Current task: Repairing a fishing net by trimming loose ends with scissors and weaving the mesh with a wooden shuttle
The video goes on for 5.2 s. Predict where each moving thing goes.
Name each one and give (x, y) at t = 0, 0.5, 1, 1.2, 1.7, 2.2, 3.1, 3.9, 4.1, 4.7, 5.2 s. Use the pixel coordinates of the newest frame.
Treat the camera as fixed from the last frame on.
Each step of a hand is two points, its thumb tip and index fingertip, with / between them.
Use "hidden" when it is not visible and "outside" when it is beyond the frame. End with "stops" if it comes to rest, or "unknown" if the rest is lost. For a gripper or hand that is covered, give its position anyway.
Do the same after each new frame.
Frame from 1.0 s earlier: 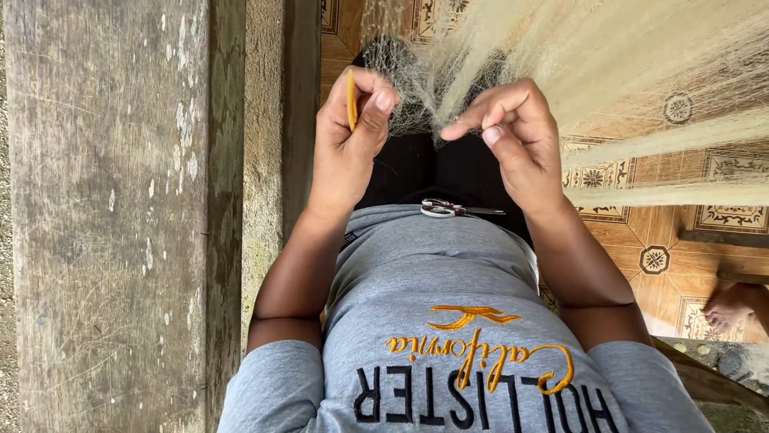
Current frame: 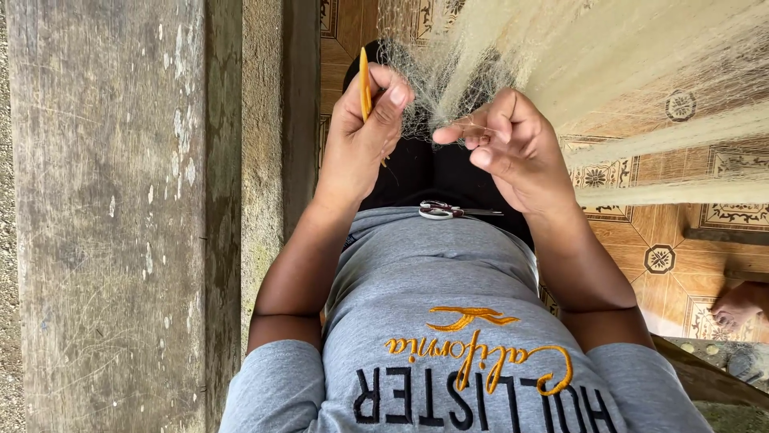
yellow wooden netting shuttle: (367, 101) (395, 87) (388, 78) (381, 76) (438, 162) (419, 128) (423, 153) (388, 124) (386, 122) (441, 161) (388, 107)
pale nylon fishing net: (463, 75) (476, 62) stops
left hand: (403, 90)/(402, 102) (430, 80)/(423, 96) (424, 73)/(418, 86) (410, 82)/(421, 69) (473, 154)/(469, 120) (462, 140)/(461, 129) (465, 164)/(468, 151) (427, 137)/(438, 134) (420, 130)/(431, 133) (472, 163)/(475, 131) (436, 117)/(431, 117)
right hand: (474, 148)/(500, 139) (494, 136)/(521, 132) (496, 136)/(525, 131) (498, 133)/(517, 129) (485, 143)/(507, 135) (494, 130)/(515, 122) (500, 133)/(485, 126) (484, 134)/(476, 93) (484, 134)/(486, 102) (518, 119)/(515, 115) (498, 124)/(497, 122)

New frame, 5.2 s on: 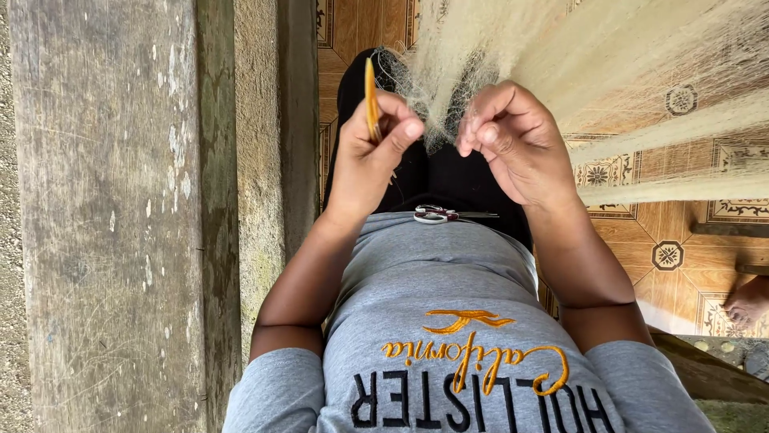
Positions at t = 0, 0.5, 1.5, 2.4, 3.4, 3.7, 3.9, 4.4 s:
yellow wooden netting shuttle: (373, 115) (358, 110) (348, 114) (339, 114) (337, 96) (363, 101) (362, 99) (354, 94)
pale nylon fishing net: (454, 70) (450, 71) (448, 65) (444, 61) (455, 71) (467, 69) (476, 67) (470, 63)
left hand: (419, 123)/(415, 123) (392, 108)/(384, 117) (374, 107)/(377, 114) (367, 107)/(363, 118) (361, 85)/(358, 95) (390, 93)/(383, 103) (390, 92)/(383, 103) (378, 85)/(374, 95)
right hand: (481, 128)/(480, 126) (484, 111)/(486, 112) (471, 117)/(455, 92) (459, 96)/(460, 99) (489, 91)/(503, 87) (515, 87)/(525, 95) (519, 104)/(521, 131) (464, 117)/(479, 112)

